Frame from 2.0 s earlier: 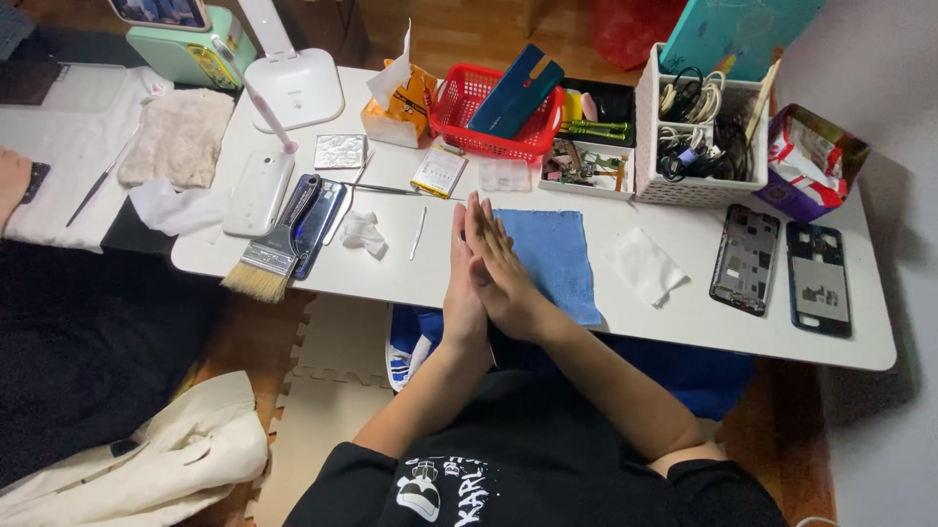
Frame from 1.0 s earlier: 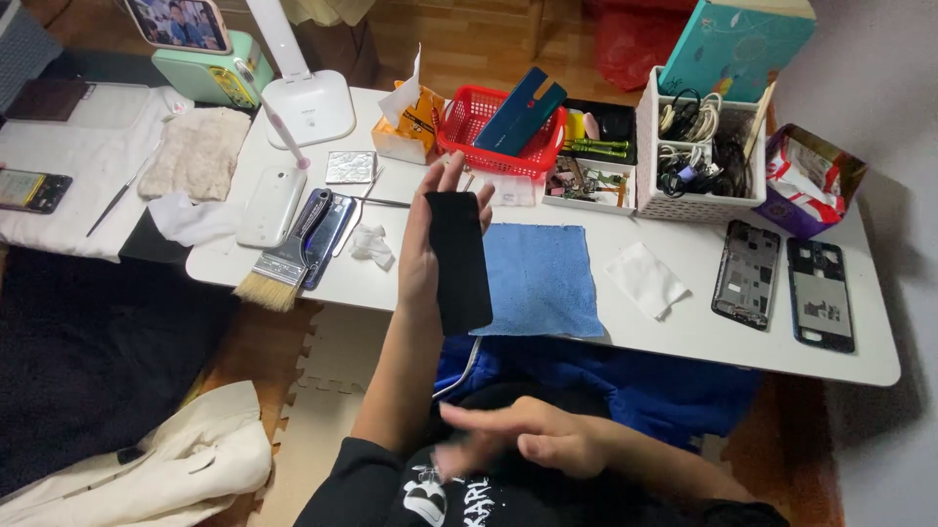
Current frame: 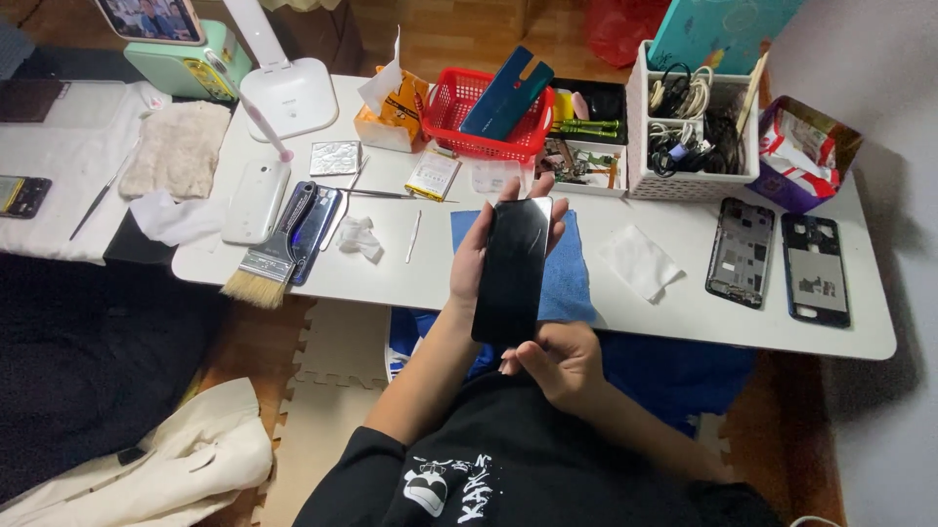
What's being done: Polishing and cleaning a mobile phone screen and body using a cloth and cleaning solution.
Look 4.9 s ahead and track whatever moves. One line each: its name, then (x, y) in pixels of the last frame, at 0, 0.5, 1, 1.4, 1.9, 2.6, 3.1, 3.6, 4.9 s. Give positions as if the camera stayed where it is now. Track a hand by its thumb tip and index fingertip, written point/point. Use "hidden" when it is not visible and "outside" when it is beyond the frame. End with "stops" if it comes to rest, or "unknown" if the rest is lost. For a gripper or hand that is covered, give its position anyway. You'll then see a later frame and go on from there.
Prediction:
black phone screen panel: (511, 272) (513, 207) (479, 42) (468, 80) (465, 90) stops
phone body with exposed metal frame: (740, 252) (740, 252) (740, 252) (740, 252) (740, 252) (740, 252) (740, 252) (740, 252) (511, 267)
left hand: (488, 203)/(515, 178) (424, 207)/(440, 170) (474, 228)/(490, 223) (476, 224)/(490, 221) (470, 226)/(487, 227) (462, 226)/(483, 230) (460, 220)/(479, 224) (462, 223)/(483, 227) (468, 221)/(484, 221)
right hand: (511, 340)/(510, 370) (573, 226)/(571, 244) (489, 80)/(479, 96) (482, 133)/(489, 140) (512, 85)/(554, 32) (547, 61)/(547, 12) (513, 153)/(502, 133) (689, 303)/(721, 259) (514, 314)/(495, 302)

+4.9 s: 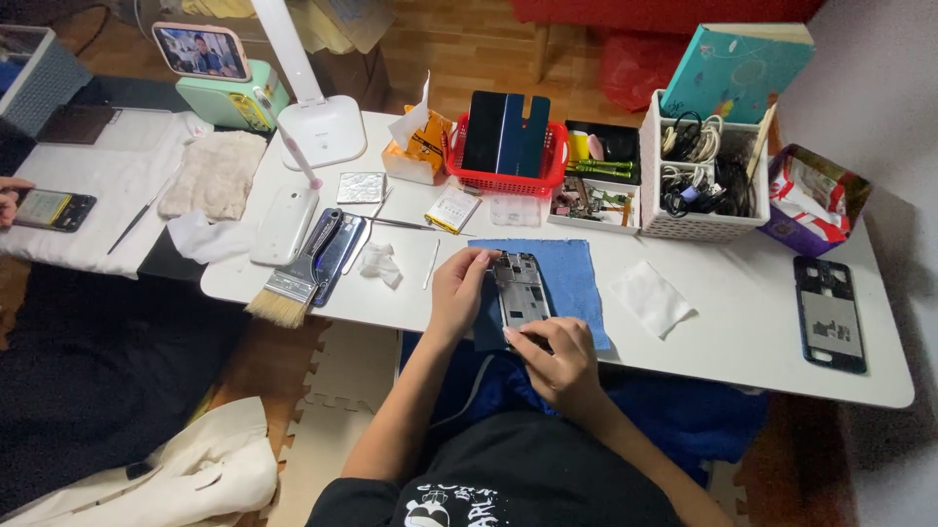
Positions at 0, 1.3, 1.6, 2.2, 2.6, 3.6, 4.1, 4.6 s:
flat white cleaning wipe: (652, 299) (652, 299) (652, 299) (652, 299) (652, 299) (527, 299) (533, 307) (530, 277)
left hand: (483, 253)/(499, 253) (513, 265)/(515, 250) (514, 266)/(515, 252) (471, 271)/(462, 250) (392, 278)/(394, 270) (530, 338)/(528, 338) stops
right hand: (525, 343)/(506, 331) (516, 329)/(514, 318) (513, 337)/(513, 317) (524, 345)/(509, 309) (548, 315)/(540, 289) (534, 309)/(521, 285) (530, 336)/(515, 310) (550, 264)/(532, 247)

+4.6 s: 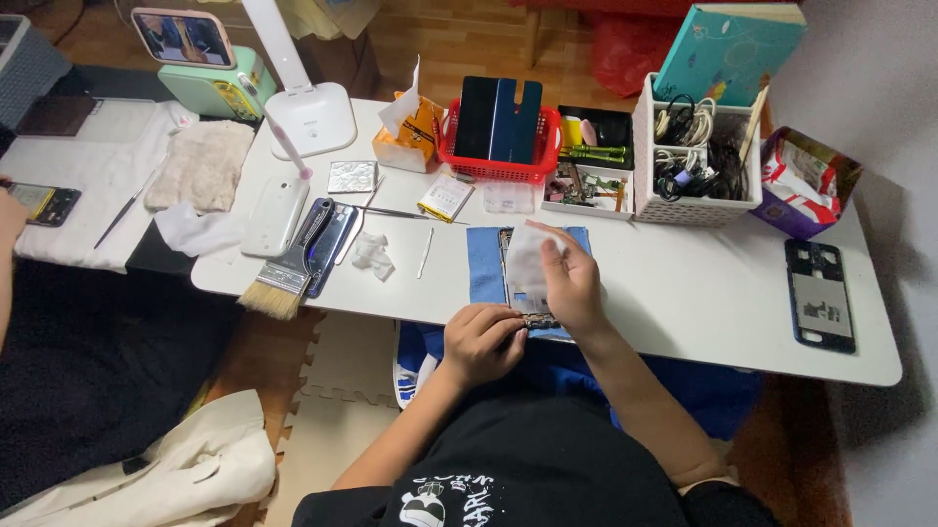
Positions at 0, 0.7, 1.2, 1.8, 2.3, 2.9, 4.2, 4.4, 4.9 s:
flat white cleaning wipe: (529, 259) (520, 242) (531, 217) (514, 236) (506, 234) (518, 231) (498, 240) stops
right hand: (548, 248)/(529, 231) (501, 266)/(503, 241) (510, 234)/(507, 209) (506, 243)/(504, 215) (502, 252)/(496, 223) (507, 244)/(503, 216) (500, 263)/(494, 235) (501, 262)/(494, 234) (503, 256)/(506, 234)

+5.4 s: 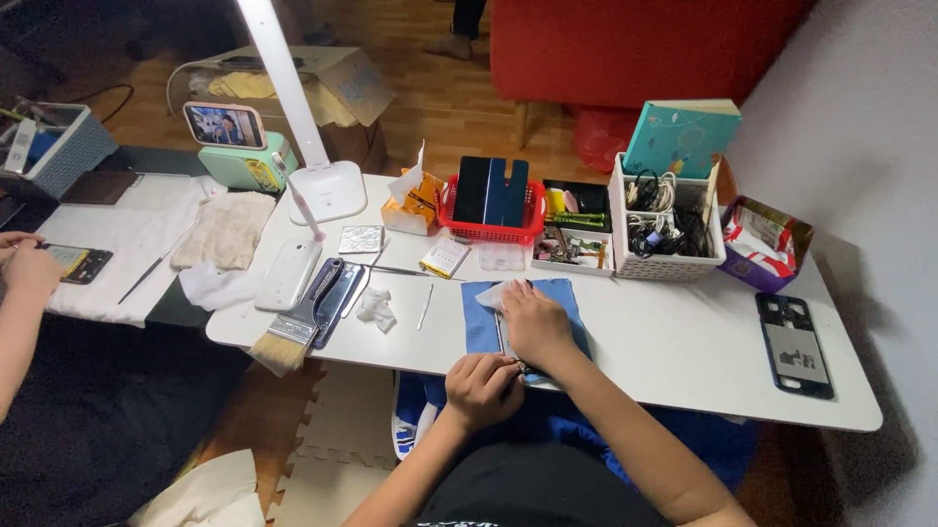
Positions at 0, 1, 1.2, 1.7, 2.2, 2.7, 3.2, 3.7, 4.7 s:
flat white cleaning wipe: (495, 296) (499, 292) (496, 295) (490, 304) (506, 343) (552, 296) (533, 349) (515, 352) (592, 309)
left hand: (520, 374)/(517, 371) (521, 374)/(516, 372) (521, 374)/(516, 371) (517, 376)/(512, 376) (523, 374)/(506, 382) (520, 373)/(511, 380) (522, 372)/(512, 379) (517, 376)/(502, 384) (528, 376)/(504, 381)
right hand: (500, 307)/(504, 291) (502, 302)/(504, 296) (499, 305)/(500, 300) (488, 324)/(485, 309) (506, 365)/(502, 354) (543, 293)/(542, 282) (533, 375)/(530, 355) (514, 380)/(504, 356) (628, 310)/(603, 292)

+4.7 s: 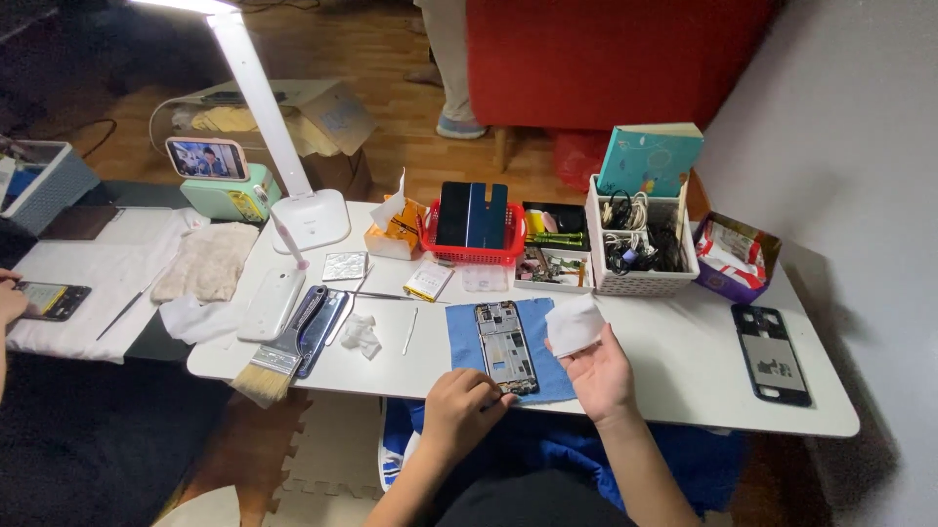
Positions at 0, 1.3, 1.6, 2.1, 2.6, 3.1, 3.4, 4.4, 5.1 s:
phone body with exposed metal frame: (506, 347) (504, 327) (504, 328) (500, 325) (476, 318) (477, 316) (519, 346) (510, 346) (518, 349)
flat white cleaning wipe: (573, 325) (575, 331) (573, 331) (570, 331) (570, 334) (571, 332) (575, 330) (511, 311) (528, 309)
left hand: (513, 394)/(489, 401) (512, 387)/(537, 371) (512, 382)/(531, 372) (528, 373)/(536, 370) (461, 356)/(479, 335) (455, 343)/(451, 318) (508, 372)/(512, 353) (514, 394)/(514, 390) (512, 396)/(515, 389)
right hand: (607, 325)/(583, 308) (613, 329)/(591, 310) (613, 328)/(591, 311) (608, 329)/(588, 313) (611, 328)/(589, 313) (610, 326)/(589, 312) (612, 330)/(591, 311) (494, 329)/(497, 309) (513, 325)/(515, 306)

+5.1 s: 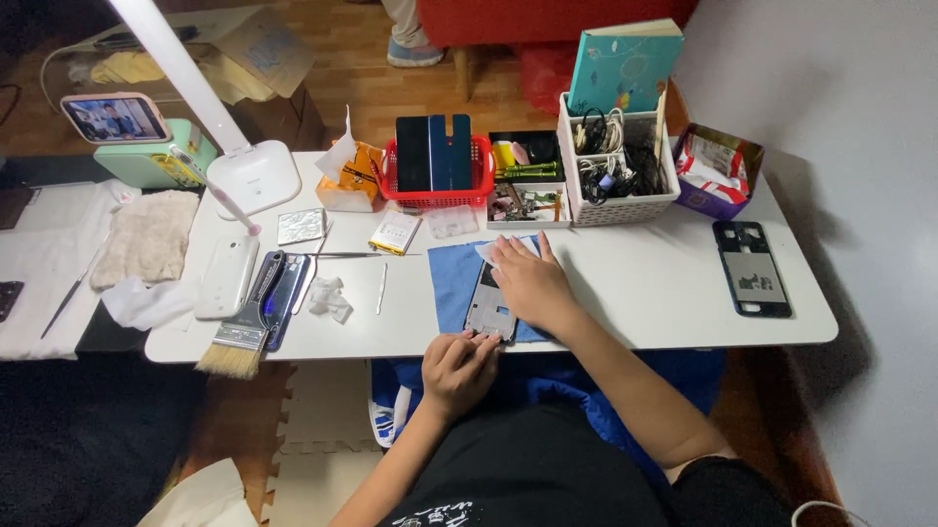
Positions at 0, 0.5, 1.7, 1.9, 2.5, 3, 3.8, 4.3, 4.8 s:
flat white cleaning wipe: (504, 252) (505, 254) (498, 279) (497, 314) (507, 321) (530, 265) (506, 282) (522, 286) (514, 264)
right hand: (490, 270)/(491, 250) (491, 273)/(494, 254) (491, 308)/(481, 289) (494, 349)/(478, 334) (504, 356)/(491, 342) (517, 291)/(510, 270) (496, 304)/(489, 290) (520, 308)/(509, 287) (510, 283)/(500, 262)

